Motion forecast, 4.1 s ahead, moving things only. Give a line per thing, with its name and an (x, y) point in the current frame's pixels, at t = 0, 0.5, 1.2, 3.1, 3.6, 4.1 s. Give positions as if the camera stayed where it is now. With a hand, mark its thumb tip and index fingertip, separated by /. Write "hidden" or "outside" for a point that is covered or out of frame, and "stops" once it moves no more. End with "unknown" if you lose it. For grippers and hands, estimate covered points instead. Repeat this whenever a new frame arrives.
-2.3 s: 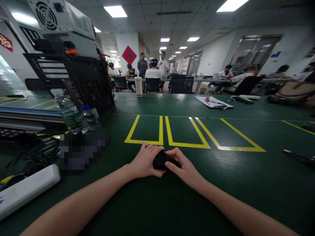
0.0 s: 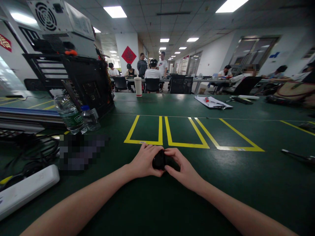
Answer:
black computer mouse: (159, 161) (160, 161) (157, 154) hidden hidden hidden
black computer mouse: hidden hidden hidden hidden (134, 166) (165, 162)
left hand: (163, 173)/(166, 152) (164, 173)/(166, 152) (164, 163)/(161, 150) unknown
right hand: (167, 167)/(165, 155) (167, 166)/(164, 154) (169, 169)/(168, 147) (131, 219)/(127, 206) (163, 161)/(159, 159) (170, 163)/(167, 156)

